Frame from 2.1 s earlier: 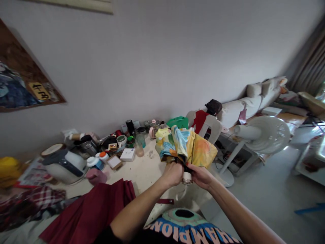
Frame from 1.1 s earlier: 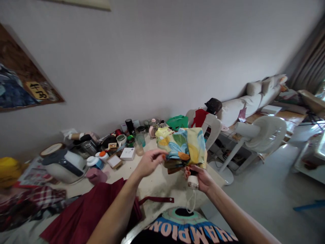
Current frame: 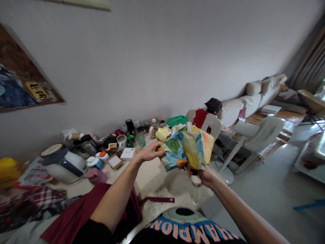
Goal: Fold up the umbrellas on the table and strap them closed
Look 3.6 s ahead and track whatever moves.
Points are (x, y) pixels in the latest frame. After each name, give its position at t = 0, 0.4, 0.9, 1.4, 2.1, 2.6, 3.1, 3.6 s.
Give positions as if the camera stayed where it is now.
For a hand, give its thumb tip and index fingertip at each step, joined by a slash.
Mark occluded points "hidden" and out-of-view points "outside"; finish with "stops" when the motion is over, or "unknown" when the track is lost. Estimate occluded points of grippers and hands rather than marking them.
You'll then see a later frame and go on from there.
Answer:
left hand: (167, 154)/(165, 153) (162, 169)/(163, 163) (152, 146)/(154, 141) (159, 145)/(157, 148) (184, 159)/(187, 161) (185, 175)/(191, 173) (171, 156)/(169, 157) (170, 154)/(164, 155)

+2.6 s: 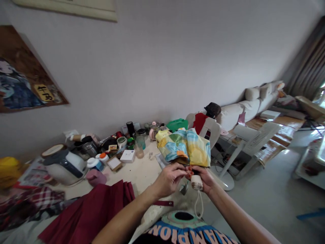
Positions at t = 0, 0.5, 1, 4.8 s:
yellow floral folding umbrella: (186, 148) (186, 148) (193, 149) (189, 146)
left hand: (183, 176)/(190, 174) (171, 157)/(169, 158) (170, 155)/(164, 156) (175, 173)/(173, 177)
right hand: (190, 168)/(190, 169) (194, 168)/(196, 170) (193, 159)/(195, 159) (197, 163)/(194, 164)

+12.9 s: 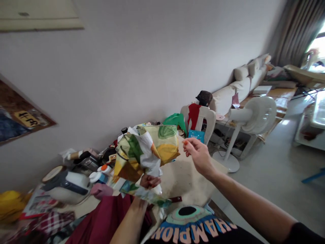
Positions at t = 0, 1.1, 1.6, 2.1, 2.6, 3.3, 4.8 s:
left hand: (152, 174)/(147, 180) (156, 166)/(150, 174) (154, 168)/(148, 176) (153, 174)/(146, 179) unknown
right hand: (182, 145)/(181, 145) (179, 154)/(181, 150) (180, 152)/(181, 152) (178, 139)/(178, 140) (183, 137)/(185, 139) (171, 153)/(171, 142) (176, 142)/(175, 133)

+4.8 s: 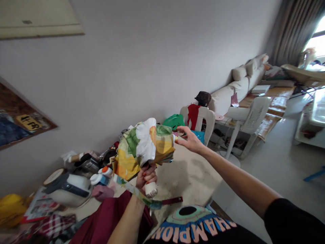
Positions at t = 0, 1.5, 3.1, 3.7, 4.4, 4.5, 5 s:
yellow floral folding umbrella: (145, 148) (157, 146) (157, 145) (152, 144) (150, 144) (150, 145) (146, 143)
left hand: (148, 166)/(147, 170) (157, 167)/(150, 174) (158, 164)/(150, 172) (151, 164)/(145, 171) stops
right hand: (176, 143)/(175, 134) (186, 156)/(175, 150) unknown

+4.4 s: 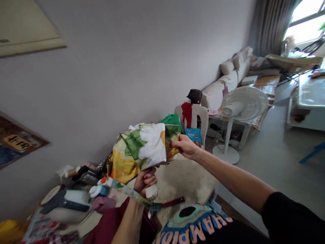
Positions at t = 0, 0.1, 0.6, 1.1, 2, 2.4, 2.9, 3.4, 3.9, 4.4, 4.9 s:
yellow floral folding umbrella: (145, 149) (145, 149) (141, 149) (137, 149) (140, 148) (142, 148) (142, 146) (142, 145) (143, 146) (137, 144) (139, 146)
left hand: (151, 167)/(145, 176) (150, 168)/(144, 177) (149, 168)/(142, 176) (143, 168)/(140, 172) (143, 167)/(141, 171) (147, 166)/(145, 170) (147, 161)/(147, 164) (150, 159)/(149, 160) (149, 160)/(149, 163) (144, 162)/(144, 163) (148, 162)/(148, 164)
right hand: (170, 147)/(169, 141) (173, 147)/(171, 139) (169, 151)/(172, 149) (174, 149)/(178, 148) (165, 159)/(164, 151) (168, 153)/(167, 145) (171, 151)/(169, 145) unknown

